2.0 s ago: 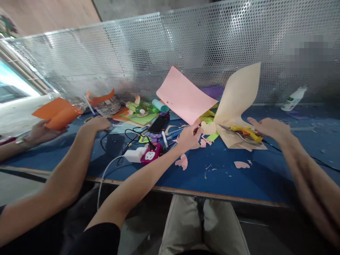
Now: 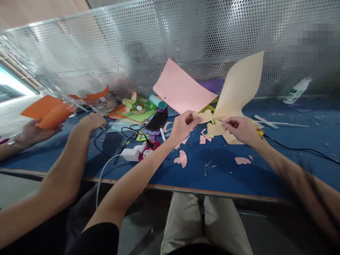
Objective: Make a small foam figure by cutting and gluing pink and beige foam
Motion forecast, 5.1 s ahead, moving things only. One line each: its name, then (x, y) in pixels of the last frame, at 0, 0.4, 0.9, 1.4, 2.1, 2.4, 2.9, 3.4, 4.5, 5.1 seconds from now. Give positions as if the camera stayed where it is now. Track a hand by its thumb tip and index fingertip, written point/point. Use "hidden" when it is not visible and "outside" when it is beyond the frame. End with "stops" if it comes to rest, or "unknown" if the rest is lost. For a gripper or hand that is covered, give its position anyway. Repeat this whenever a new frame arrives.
small beige foam cutout: (203, 116) (205, 118) (211, 136) (216, 129) (217, 128) (220, 120) (211, 127) (211, 123) stops
small beige foam cutout: (215, 129) (226, 120) (216, 137) (218, 131) (218, 128) (221, 119) (212, 128) (212, 124) stops
left hand: (201, 119)/(199, 120) (203, 121)/(199, 124) (209, 133)/(202, 137) (207, 128)/(208, 127) (195, 115)/(196, 118) (208, 127)/(207, 126) (204, 125)/(204, 126) (204, 122)/(203, 123) (203, 122)/(200, 124) (201, 122)/(198, 124)
right hand: (223, 125)/(224, 128) (231, 116)/(232, 120) (221, 130)/(221, 133) (221, 126)/(220, 127) (224, 122)/(223, 122) (225, 118)/(224, 116) (235, 112)/(234, 114) (223, 121)/(220, 122) (220, 125)/(217, 125) (220, 124)/(216, 127)

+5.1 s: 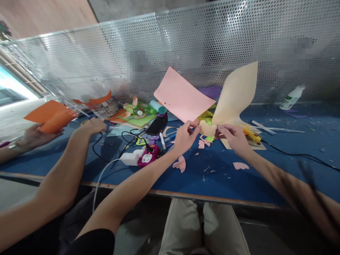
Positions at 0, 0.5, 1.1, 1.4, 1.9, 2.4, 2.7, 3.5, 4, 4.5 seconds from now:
small beige foam cutout: (207, 128) (208, 131) (209, 134) (209, 133) (208, 133) (209, 135) (209, 135) (208, 133) (209, 135) (211, 134)
left hand: (200, 127)/(197, 129) (205, 130)/(201, 127) (207, 134)/(208, 135) (209, 136)/(211, 134) (207, 136)/(210, 133) (208, 138)/(210, 135) (208, 138)/(210, 135) (207, 135)/(206, 138) (210, 139)/(207, 136) (210, 140)/(204, 143)
right hand: (218, 129)/(214, 132) (214, 132)/(213, 132) (214, 135)/(211, 131) (215, 135)/(212, 135) (215, 135)/(213, 134) (216, 136)/(212, 136) (215, 136)/(212, 137) (215, 133)/(214, 133) (214, 135)/(213, 136) (213, 137)/(212, 132)

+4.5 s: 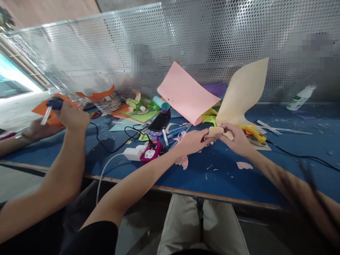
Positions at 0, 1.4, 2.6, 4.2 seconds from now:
small beige foam cutout: (215, 132) (213, 134) (213, 131) (208, 129)
small beige foam cutout: (216, 132) (214, 134) (214, 131) (209, 129)
left hand: (214, 138)/(207, 141) (211, 135)/(207, 140) (210, 134)/(211, 136) (210, 130)/(216, 133)

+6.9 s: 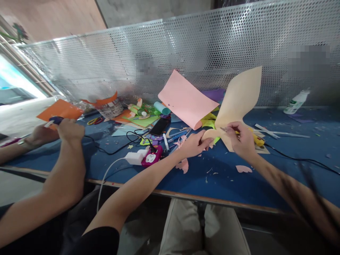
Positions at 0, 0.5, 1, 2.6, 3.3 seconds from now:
small beige foam cutout: (211, 133) (211, 134) (215, 128) (206, 135) (191, 123)
small beige foam cutout: (213, 133) (212, 134) (216, 128) (206, 135) (191, 123)
yellow glue gun: (257, 140) (257, 140) (257, 140) (277, 137) (276, 131)
left hand: (213, 140)/(208, 142) (211, 138)/(206, 138) (207, 131)/(205, 133) (208, 137)/(213, 134) (197, 124)/(198, 123)
right hand: (228, 129)/(226, 130) (216, 138)/(220, 141) (221, 132)/(222, 137) (257, 130)/(260, 129) (244, 144)/(249, 141)

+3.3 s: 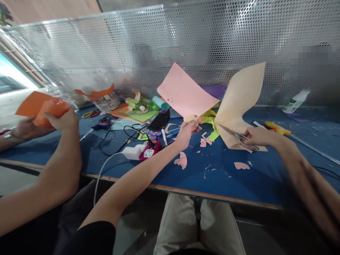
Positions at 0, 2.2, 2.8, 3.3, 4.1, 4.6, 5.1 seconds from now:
small beige foam cutout: (191, 119) hidden (195, 125) (193, 125) (198, 129) stops
small beige foam cutout: (191, 119) hidden (195, 125) (193, 125) (198, 129) stops
large beige foam sheet: (237, 103) (191, 114) stops
metal scissors: (241, 137) (209, 108) (223, 128) (221, 133) (217, 141) (217, 141) (223, 133)
left hand: (197, 120)/(198, 119) (194, 136)/(192, 130) (200, 122)/(205, 129) (197, 122)/(198, 128) (203, 126)/(202, 133) (204, 127)/(202, 135) (204, 127)/(204, 133)
right hand: (243, 142)/(247, 139) (202, 106)/(206, 113) (217, 134)/(220, 138) unknown

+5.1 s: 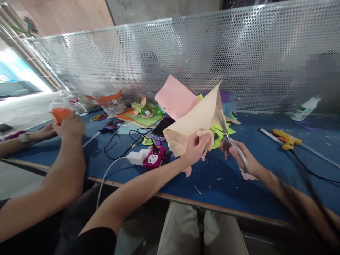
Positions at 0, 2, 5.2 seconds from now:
metal scissors: (229, 140) (224, 150) (226, 149)
right hand: (227, 149)/(224, 152) (225, 161)/(221, 157) (218, 156)/(228, 157)

